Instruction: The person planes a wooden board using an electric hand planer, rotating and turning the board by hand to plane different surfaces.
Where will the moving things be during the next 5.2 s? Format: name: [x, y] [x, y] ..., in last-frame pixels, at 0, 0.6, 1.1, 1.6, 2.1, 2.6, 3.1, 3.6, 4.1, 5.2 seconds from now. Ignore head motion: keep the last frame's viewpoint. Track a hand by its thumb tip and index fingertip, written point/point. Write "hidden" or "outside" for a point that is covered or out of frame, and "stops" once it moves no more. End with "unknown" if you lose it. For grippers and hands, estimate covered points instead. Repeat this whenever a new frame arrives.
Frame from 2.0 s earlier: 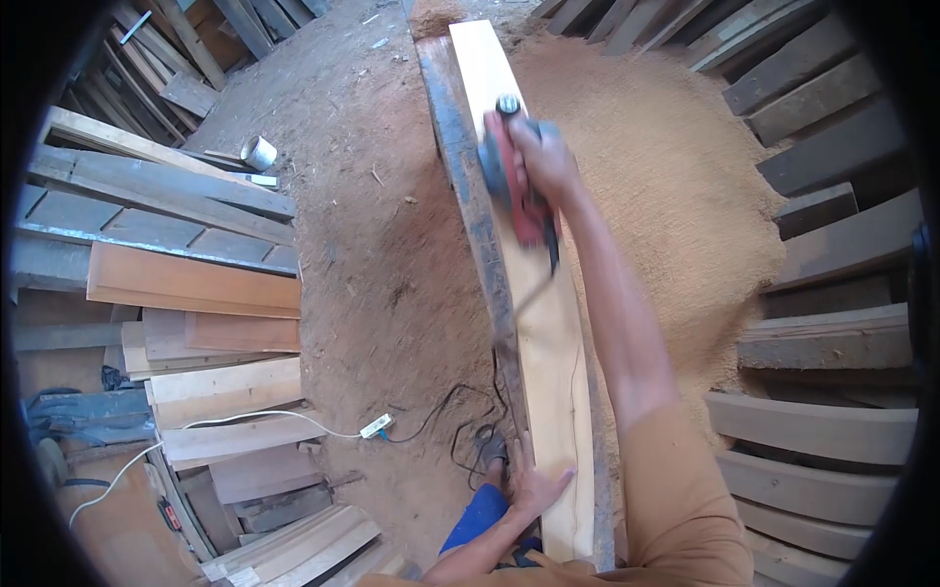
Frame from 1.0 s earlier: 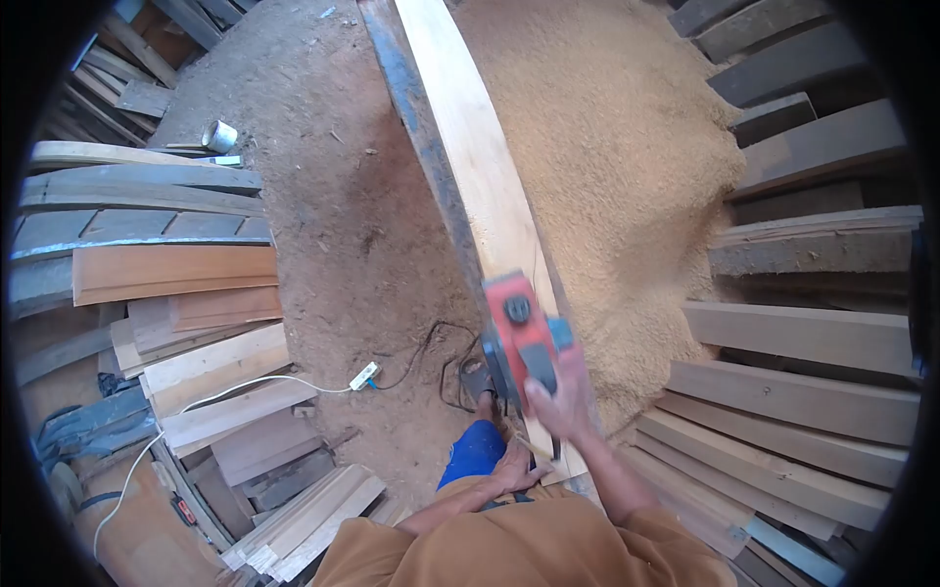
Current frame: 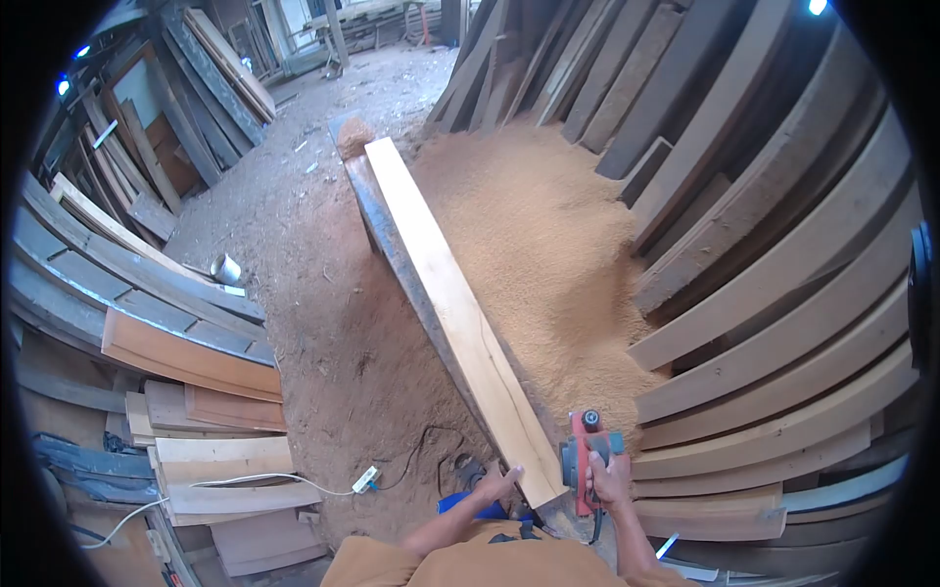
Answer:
red and grey electric hand planer: [589, 462] [611, 539] outside outside [406, 584] [508, 561] [552, 576] [588, 549] [572, 545] [572, 545]
long pale wooden board: [458, 311] [458, 311] [458, 311] [458, 311] [458, 311] [458, 311] [458, 311] [458, 311] [458, 311] [431, 343]
left hand: [519, 470]/[496, 464] [524, 481]/[520, 487] [412, 525]/[406, 528] [365, 489]/[364, 499] [353, 501]/[353, 504] [357, 499]/[358, 501] [451, 484]/[443, 474] [528, 486]/[506, 473] [517, 488]/[502, 481] [482, 499]/[483, 498]
right hand: [593, 451]/[588, 454] [608, 503]/[606, 498] [553, 553]/[560, 544] [485, 573]/[487, 561] [485, 560]/[493, 555] [548, 524]/[556, 513] [579, 556]/[581, 549] [594, 551]/[599, 540] [567, 473]/[582, 462] [493, 506]/[502, 504]

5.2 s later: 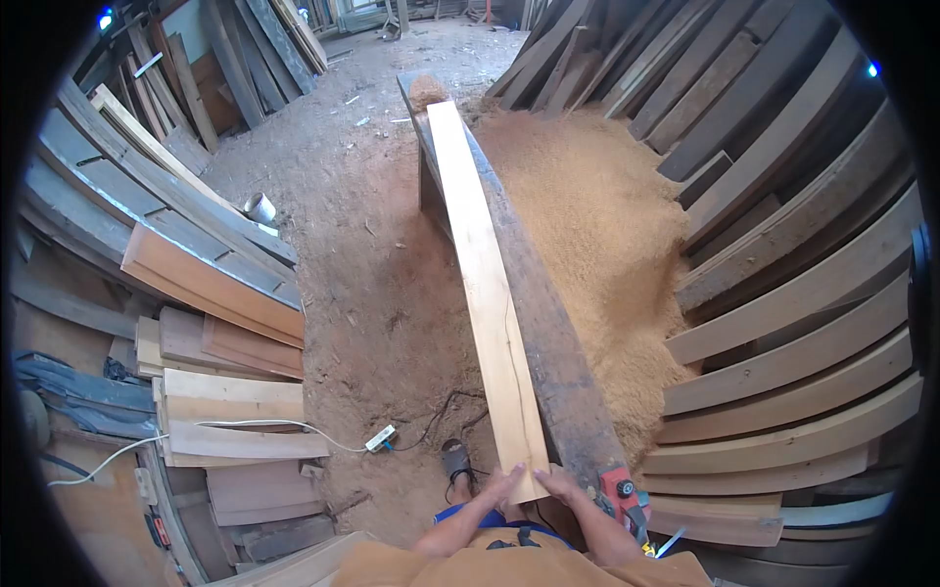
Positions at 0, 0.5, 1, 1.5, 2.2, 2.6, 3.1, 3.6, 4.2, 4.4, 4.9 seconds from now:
long pale wooden board: [491, 301] [510, 231] [534, 171] [537, 174] [503, 186] [460, 184] [435, 185] [476, 208] [487, 266] [488, 281] [483, 285]
left hand: [522, 465]/[519, 465] [531, 457]/[558, 414] [516, 385]/[595, 338] [512, 381]/[602, 324] [435, 399]/[518, 340] [388, 394]/[448, 334] [362, 403]/[428, 338] [442, 370]/[500, 316] [504, 416]/[499, 401] [487, 431]/[463, 417] [474, 452]/[463, 451]
right hand: [532, 473]/[537, 473] [666, 503]/[642, 419] [778, 418]/[706, 341] [784, 424]/[715, 334] [722, 500]/[699, 368] [665, 499]/[656, 354] [634, 510]/[638, 362] [630, 500]/[642, 385] [512, 468]/[518, 447] [499, 455]/[498, 452] [482, 460]/[488, 462]

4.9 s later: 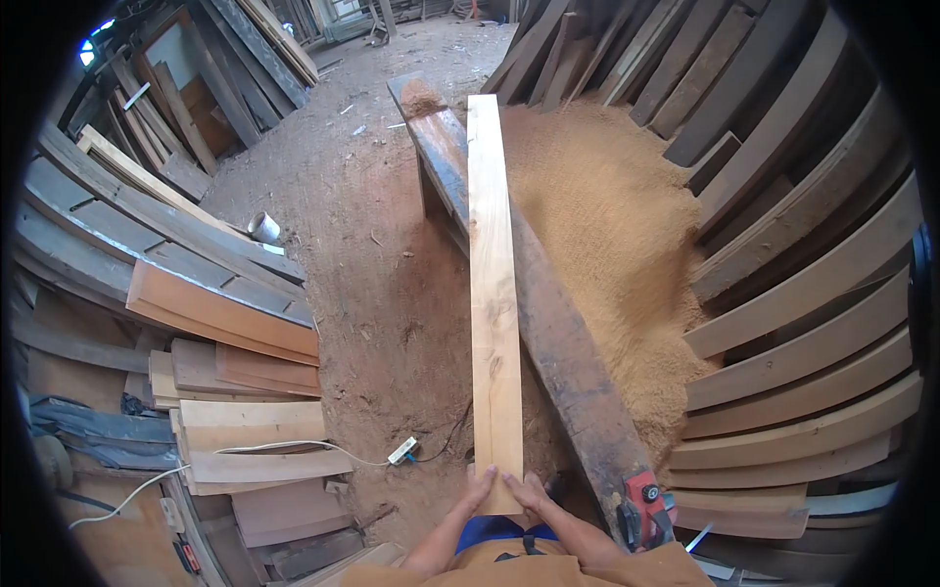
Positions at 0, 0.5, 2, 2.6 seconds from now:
long pale wooden board: [493, 293] [501, 297] [562, 314] [554, 305]
left hand: [495, 466]/[484, 465] [546, 450]/[536, 449] [517, 503]/[513, 509] [512, 501]/[508, 507]
right hand: [504, 476]/[510, 475] [558, 454]/[558, 451] [603, 469]/[637, 423] [599, 466]/[633, 417]

